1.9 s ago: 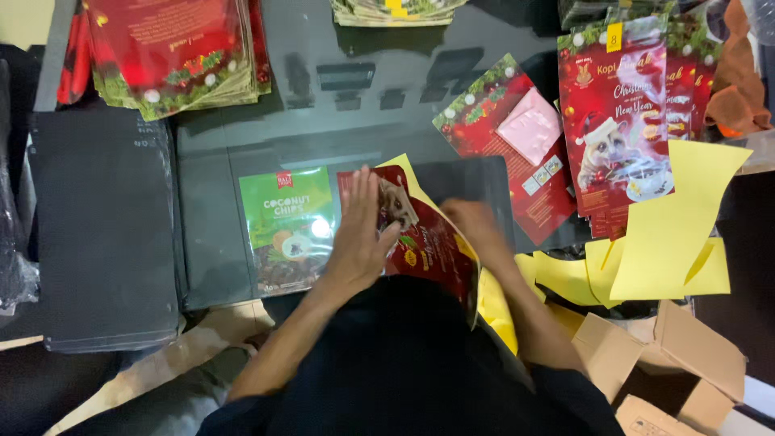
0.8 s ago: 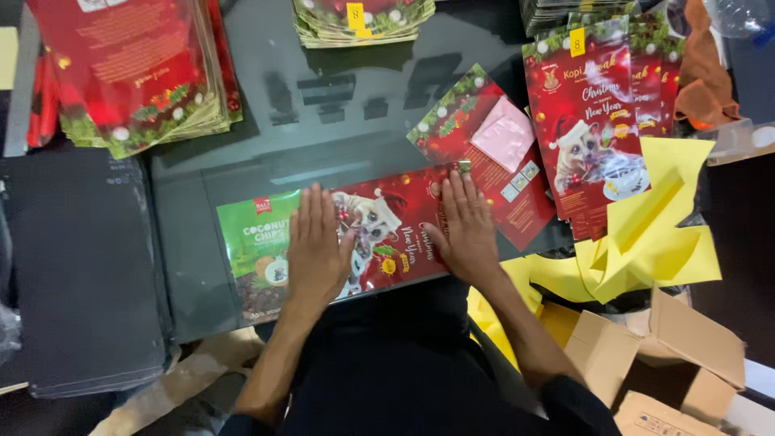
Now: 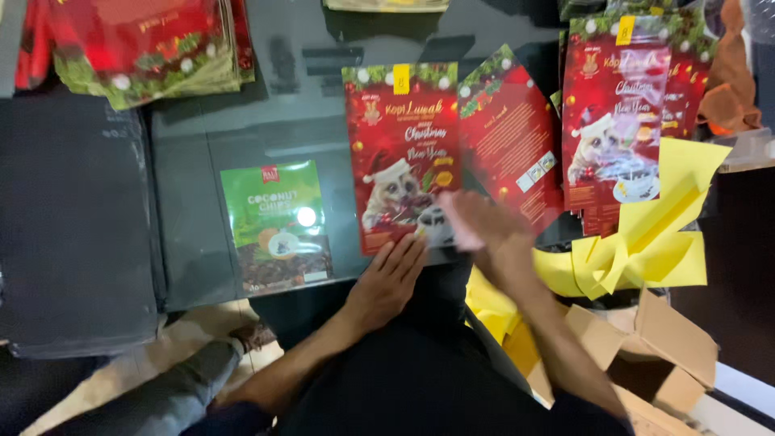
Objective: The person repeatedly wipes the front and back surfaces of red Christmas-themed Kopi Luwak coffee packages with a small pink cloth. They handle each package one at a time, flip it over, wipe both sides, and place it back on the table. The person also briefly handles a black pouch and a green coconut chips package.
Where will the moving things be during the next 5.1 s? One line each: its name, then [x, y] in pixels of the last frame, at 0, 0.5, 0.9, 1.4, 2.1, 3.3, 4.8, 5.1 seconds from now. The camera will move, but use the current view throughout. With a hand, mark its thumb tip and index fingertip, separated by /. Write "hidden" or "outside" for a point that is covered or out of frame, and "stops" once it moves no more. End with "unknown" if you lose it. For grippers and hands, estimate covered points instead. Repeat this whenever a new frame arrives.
black pouch with red Christmas label: [403, 160] [404, 151] [406, 150] [408, 146] [407, 144] [401, 149] [380, 181] [376, 194]
small pink cloth: [460, 220] [405, 102] [404, 209] [388, 255] [371, 221] [429, 133] [440, 228] [398, 159]
left hand: [419, 280]/[428, 254] [433, 266]/[443, 245] [430, 263]/[435, 251] [423, 261]/[424, 261] [432, 261]/[435, 249] [398, 233]/[389, 127] [420, 216]/[390, 147] [430, 224]/[381, 148]
right hand: [464, 230]/[452, 206] [423, 101]/[409, 102] [419, 203]/[406, 191] [388, 246]/[377, 227] [374, 216]/[362, 200] [449, 143]/[428, 129] [439, 222]/[429, 207] [402, 147]/[396, 133]

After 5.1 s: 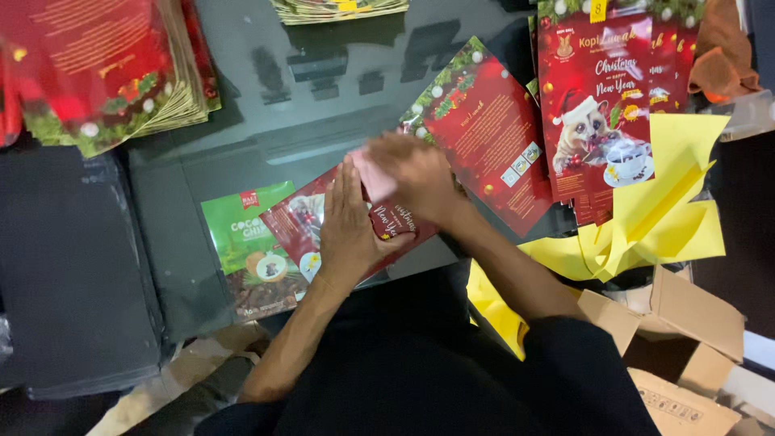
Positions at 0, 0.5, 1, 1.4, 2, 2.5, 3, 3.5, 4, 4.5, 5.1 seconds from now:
black pouch with red Christmas label: [361, 208] [339, 221] [336, 214] [342, 224] [360, 230] [368, 197] [309, 250] stops
small pink cloth: [375, 174] [442, 266] [455, 238] [404, 134] [501, 171] stops
red back label with barcode: [85, 61] [85, 61] [85, 61] [85, 61] [85, 61] [85, 61] [85, 61] [144, 85] [142, 90] [380, 160] [384, 187]
left hand: [415, 235]/[354, 168] [389, 251]/[347, 167] [423, 229]/[392, 150] [425, 230]/[392, 149] [406, 290]/[425, 258] [438, 255]/[443, 251] [143, 125]/[134, 111] [193, 135]/[182, 138] [155, 127]/[150, 151] [411, 244]/[385, 244] [352, 169]/[332, 126]
right hand: [377, 162]/[368, 149] [432, 273]/[422, 265] [449, 246]/[435, 223] [413, 130]/[406, 138] [463, 200]/[491, 149] [457, 194]/[450, 163] [383, 246]/[372, 207] [381, 245]/[371, 209] [381, 240]/[373, 212] outside outside

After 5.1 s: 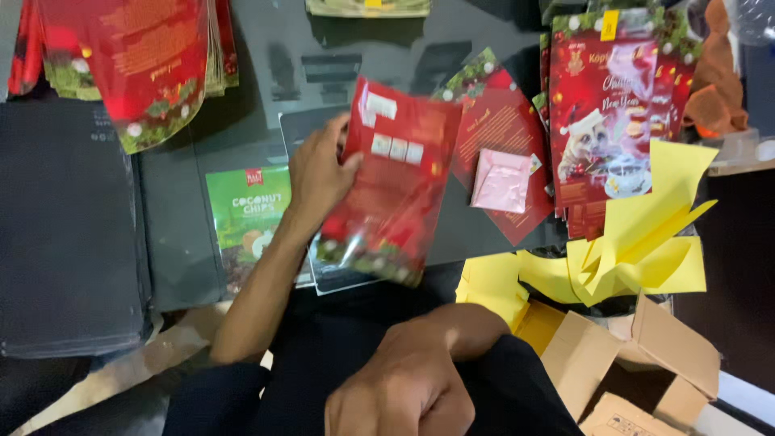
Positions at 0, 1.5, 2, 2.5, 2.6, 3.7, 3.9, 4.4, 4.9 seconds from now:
black pouch with red Christmas label: [312, 194] [312, 194] [312, 194] [312, 194] [312, 194] [312, 194] [312, 194] [307, 148] [335, 215]
red back label with barcode: [390, 179] [389, 290] [419, 272] [368, 226] [360, 213] [352, 206] [351, 205] [352, 208] [381, 210]
left hand: [362, 155]/[349, 112] [387, 232]/[387, 220] [313, 225]/[322, 223] [294, 178]/[296, 181] [290, 150]/[288, 159] [281, 134]/[285, 149] [281, 132]/[285, 148] [283, 137]/[285, 150] [293, 189]/[304, 168]
right hand: [410, 422]/[409, 432] [403, 225]/[409, 203] [481, 244]/[477, 241] [405, 158]/[408, 155] [386, 137]/[387, 119] [391, 133]/[387, 121] [390, 132]/[386, 120] [390, 133]/[385, 121] [363, 148]/[378, 137]

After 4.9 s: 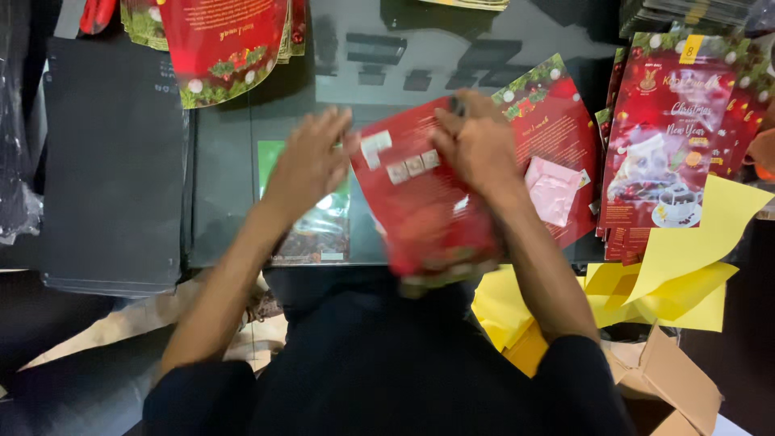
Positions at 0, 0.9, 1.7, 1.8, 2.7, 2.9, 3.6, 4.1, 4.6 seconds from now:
black pouch with red Christmas label: [424, 194] [434, 224] [400, 200] [404, 200] [402, 192] [358, 147] [393, 149] [403, 151] [401, 149]
small pink cloth: [552, 190] [552, 190] [552, 190] [552, 190] [564, 174] [544, 214] [423, 174] [421, 245] [415, 229]
red back label with barcode: [426, 196] [454, 238] [404, 201] [409, 201] [404, 193] [359, 148] [393, 148] stops
yellow backing sheet: hidden hidden [552, 230] [655, 289] stops
left hand: [349, 163]/[365, 143] [359, 257]/[400, 160] [399, 201]/[374, 142] [397, 200]/[374, 144] [363, 216]/[373, 176] [341, 209]/[327, 168] [444, 262]/[449, 251] stops
right hand: [424, 132]/[438, 122] [477, 203]/[494, 212] [565, 269]/[577, 274] [582, 300]/[602, 300] [508, 188]/[563, 148] [486, 242]/[542, 181] [437, 174]/[417, 153] [427, 242]/[412, 226] [419, 217]/[409, 205]

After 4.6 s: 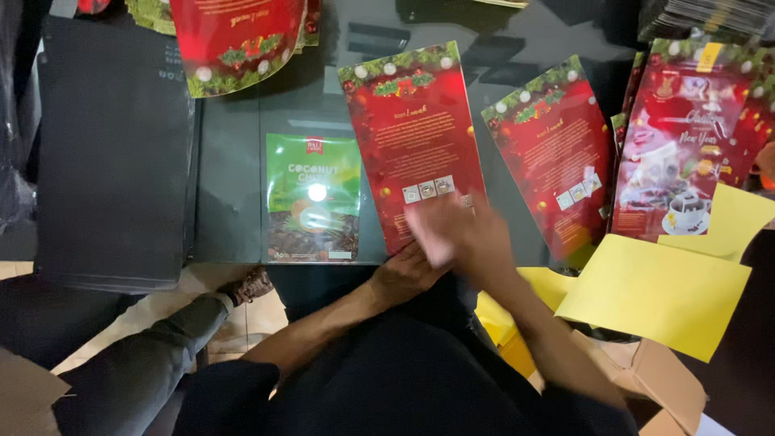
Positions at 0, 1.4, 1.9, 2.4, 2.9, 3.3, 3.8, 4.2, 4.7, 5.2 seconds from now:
black pouch with red Christmas label: [414, 148] [418, 153] [418, 145] [410, 145] [409, 146] [416, 143] [425, 144] [423, 194] [418, 194] [409, 183]
small pink cloth: [431, 233] [413, 280] [454, 149] [496, 252] [434, 94] [386, 224] [403, 261] [539, 254] [464, 209] [456, 264]
red back label with barcode: [414, 148] [418, 153] [418, 145] [410, 145] [409, 146] [416, 143] [425, 144] [423, 194] [418, 194] [408, 183]
left hand: [449, 265]/[456, 251] [386, 166]/[385, 132] [411, 226]/[386, 130] [461, 262]/[477, 240] [457, 249]/[482, 224] [458, 230]/[461, 217] [450, 180]/[457, 148] [456, 253]/[456, 245] [440, 244]/[405, 162] [413, 235]/[411, 133]
right hand: [434, 219]/[422, 207] [409, 279]/[397, 267] [441, 149]/[457, 160] [492, 241]/[484, 228] [451, 104]/[434, 92] [387, 213]/[380, 202] [410, 241]/[403, 236] [534, 252]/[519, 232] [465, 200]/[455, 188] [456, 255]/[447, 237]

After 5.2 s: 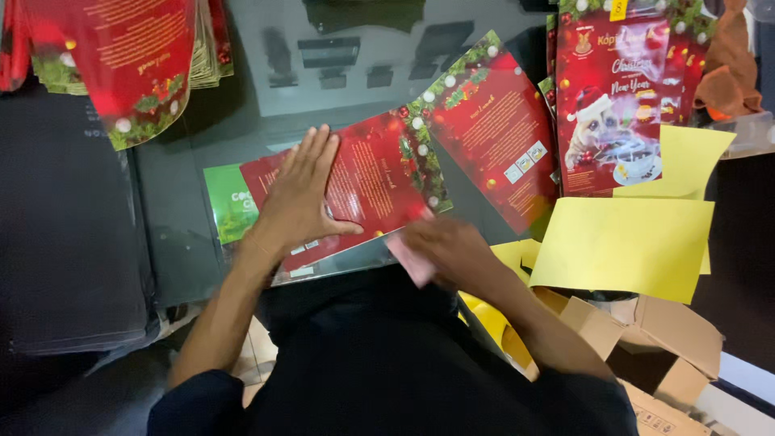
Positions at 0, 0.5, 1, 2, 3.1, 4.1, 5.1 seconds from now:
black pouch with red Christmas label: [346, 188] [343, 181] [340, 187] [608, 92] [601, 106] stops
small pink cloth: [412, 257] [453, 209] [445, 197] [433, 205] [465, 195] [487, 184] [487, 184]
plain black pouch: [70, 224] [70, 224] [70, 224] [70, 224] [48, 232] [369, 205] [354, 169]
red front label with civet picture: hidden hidden hidden hidden outside outside [392, 255]
left hand: [364, 237]/[336, 139] [426, 203]/[404, 124] [426, 210]/[409, 132] [284, 155]/[280, 144] [109, 195]/[95, 215] [408, 225]/[396, 178] [372, 202]/[372, 164]
right hand: [413, 248]/[400, 232] [449, 206]/[436, 193] [443, 183]/[442, 187] [623, 133]/[659, 113] [452, 210]/[474, 164] [355, 54]/outside [398, 319]/[383, 247]

